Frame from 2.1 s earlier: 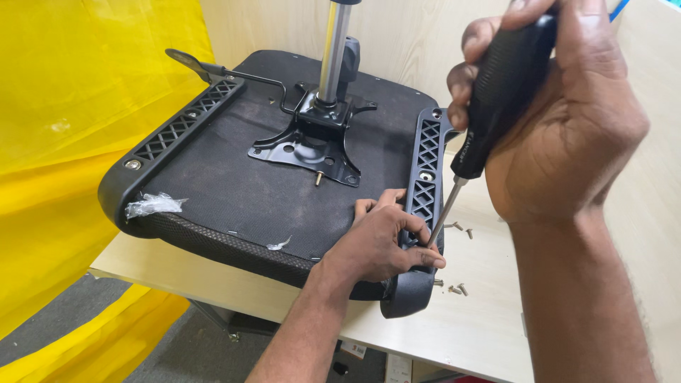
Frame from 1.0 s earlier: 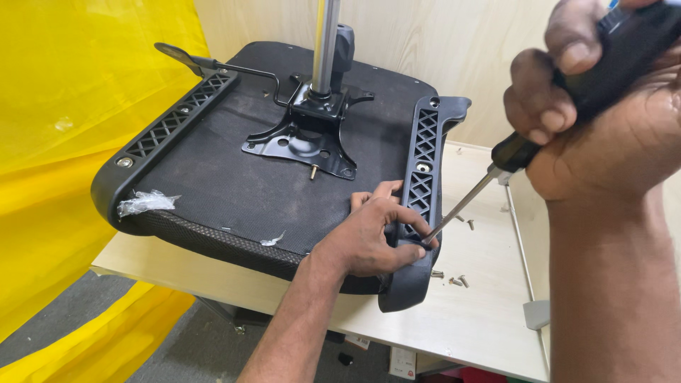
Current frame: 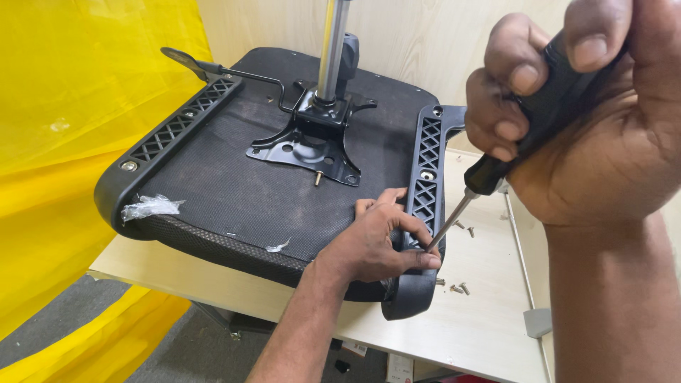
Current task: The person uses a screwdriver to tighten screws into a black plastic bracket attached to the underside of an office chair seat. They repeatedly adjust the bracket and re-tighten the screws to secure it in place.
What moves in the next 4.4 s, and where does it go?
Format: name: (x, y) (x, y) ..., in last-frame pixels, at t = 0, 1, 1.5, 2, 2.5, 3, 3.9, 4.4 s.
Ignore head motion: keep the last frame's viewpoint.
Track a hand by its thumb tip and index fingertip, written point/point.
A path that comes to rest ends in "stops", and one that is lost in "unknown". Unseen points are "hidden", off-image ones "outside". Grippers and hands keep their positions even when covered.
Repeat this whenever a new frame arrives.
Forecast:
black-handled screwdriver: (521, 138) (526, 152) (510, 143) (558, 128) (541, 133) (549, 139) (523, 135) (536, 138)
left hand: (439, 273)/(433, 257) (436, 273)/(422, 257) (438, 273)/(424, 259) (414, 263)/(437, 249) (412, 263)/(435, 247) (425, 228)/(424, 201) (434, 272)/(433, 250) (434, 273)/(428, 250)
right hand: outside/(589, 118) (666, 55)/(594, 109) (641, 61)/(561, 103) (680, 51)/(605, 85) (662, 50)/(600, 82) (642, 51)/(582, 84) (643, 44)/(577, 75) outside/(604, 87)

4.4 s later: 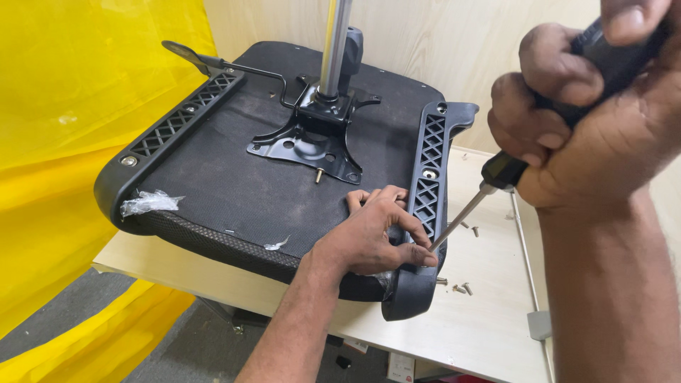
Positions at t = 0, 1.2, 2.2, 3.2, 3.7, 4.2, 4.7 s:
black-handled screwdriver: (537, 138) (517, 142) (481, 117) (480, 121) (494, 126) (553, 162) (608, 176)
left hand: (432, 273)/(426, 250) (422, 233)/(410, 207) (438, 203)/(418, 152) (436, 204)/(415, 154) (441, 205)/(418, 157) (248, 245)/(229, 254) (310, 261)/(351, 241)
right hand: outside/(609, 87) (657, 49)/(573, 74) (568, 19)/(516, 49) (594, 14)/(535, 55) (530, 45)/(518, 30) (564, 53)/(550, 61) (608, 54)/(590, 40)

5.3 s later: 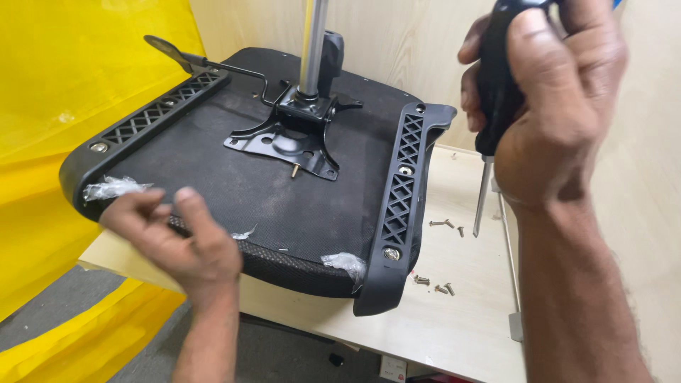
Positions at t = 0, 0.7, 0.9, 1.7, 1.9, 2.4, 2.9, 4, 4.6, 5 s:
black-handled screwdriver: (494, 117) (496, 159) (499, 212) (486, 265) (487, 261) (491, 284) (441, 222) stops
black plastic lattice armrest bracket: (402, 193) (402, 193) (402, 193) (402, 193) (402, 193) (402, 193) (402, 193) (397, 196) (398, 205) (399, 206)
left hand: (190, 202)/(175, 203) (483, 168)/(485, 157) (483, 181)/(460, 190) (463, 225)/(475, 242) (472, 221)/(481, 243) (498, 231)/(480, 231) (522, 179)/(493, 171) (318, 78)/(308, 86) (320, 85)/(300, 74) (318, 85)/(299, 76)
right hand: (520, 27)/(491, 26) (462, 155)/(453, 139) (474, 185)/(488, 164) (460, 242)/(481, 244) (466, 236)/(485, 238) (469, 237)/(484, 238) (459, 175)/(448, 187) (399, 161)/(390, 178) (400, 167)/(406, 165) (404, 167)/(405, 163)

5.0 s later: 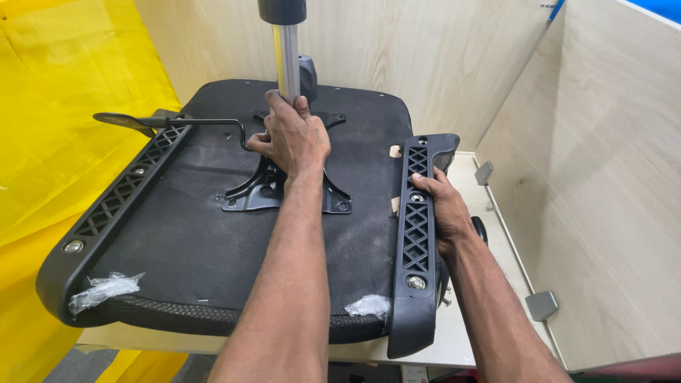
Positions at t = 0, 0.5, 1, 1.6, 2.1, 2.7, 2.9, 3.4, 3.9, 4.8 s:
black plastic lattice armrest bracket: (417, 220) (412, 220) (403, 215) (403, 214) (402, 212) (399, 214) (402, 211) (397, 211) (401, 208) (396, 217)
black office chair seat: (268, 209) (264, 208) (264, 206) (264, 201) (255, 206) (255, 206) (255, 206) (255, 206) (256, 197) (263, 182)
left hand: (302, 104)/(279, 97) (299, 103)/(281, 101) (300, 99)/(285, 100) (298, 96)/(286, 95) (341, 105)/(278, 89) (413, 234)/(381, 200) (411, 234)/(375, 197) (330, 259)/(310, 256) (268, 318)/(302, 289) (449, 158)/(435, 179)
right hand: (413, 176)/(410, 170) (411, 172)/(407, 166) (393, 173)/(404, 148) (391, 175)/(402, 150) (389, 174)/(415, 156) (387, 171)/(392, 154) (387, 170)/(391, 155) (387, 172)/(398, 156) (388, 169)/(388, 157) (396, 166)/(396, 163)

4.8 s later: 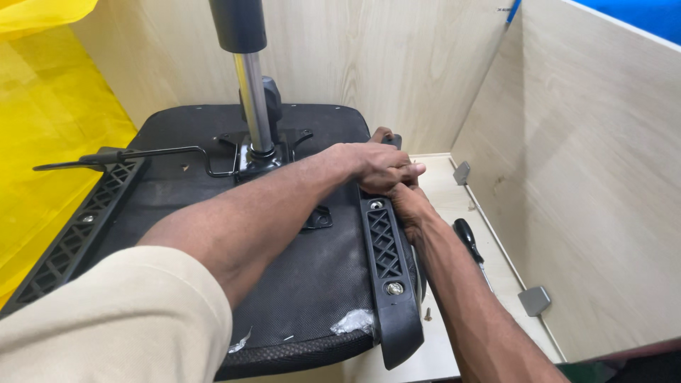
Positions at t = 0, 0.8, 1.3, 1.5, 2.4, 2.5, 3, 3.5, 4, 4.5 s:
black plastic lattice armrest bracket: (380, 227) (380, 222) (381, 223) (386, 221) (390, 217) (389, 215) (386, 220) (382, 223) stops
left hand: (422, 166)/(412, 185) (408, 169)/(397, 178) (404, 177)/(384, 180) (410, 174)/(412, 182) (427, 166)/(387, 173) (429, 167)/(388, 174) (424, 194)/(406, 189) (425, 200)/(390, 200) (428, 201)/(395, 198) (423, 206)/(376, 202)
right hand: (374, 178)/(373, 175) (369, 188)/(372, 197) (369, 189)/(373, 186) (372, 185)/(375, 176) (377, 180)/(374, 185) (374, 182)/(369, 195) (376, 210)/(379, 214) (373, 208)/(377, 205) (373, 208)/(378, 208) (379, 260)/(414, 250)

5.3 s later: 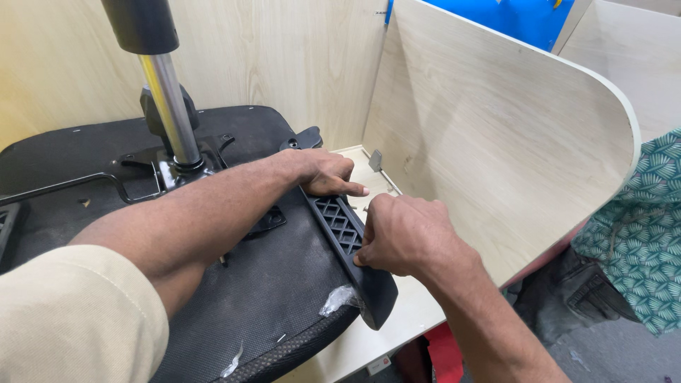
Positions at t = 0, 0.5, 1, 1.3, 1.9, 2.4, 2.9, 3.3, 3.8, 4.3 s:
black-handled screwdriver: (397, 206) (397, 206) (397, 206) (397, 206) (397, 206) (401, 228) (402, 198) (413, 106) (395, 106) (392, 103)
right hand: (360, 266)/(373, 256) (365, 265)/(367, 254) (370, 254)/(372, 254) (369, 250)/(372, 249) (375, 200)/(383, 202) (407, 250)/(414, 239) (401, 214)/(403, 220) (429, 108)/(401, 110) (387, 106)/(389, 98) (377, 110)/(390, 93)

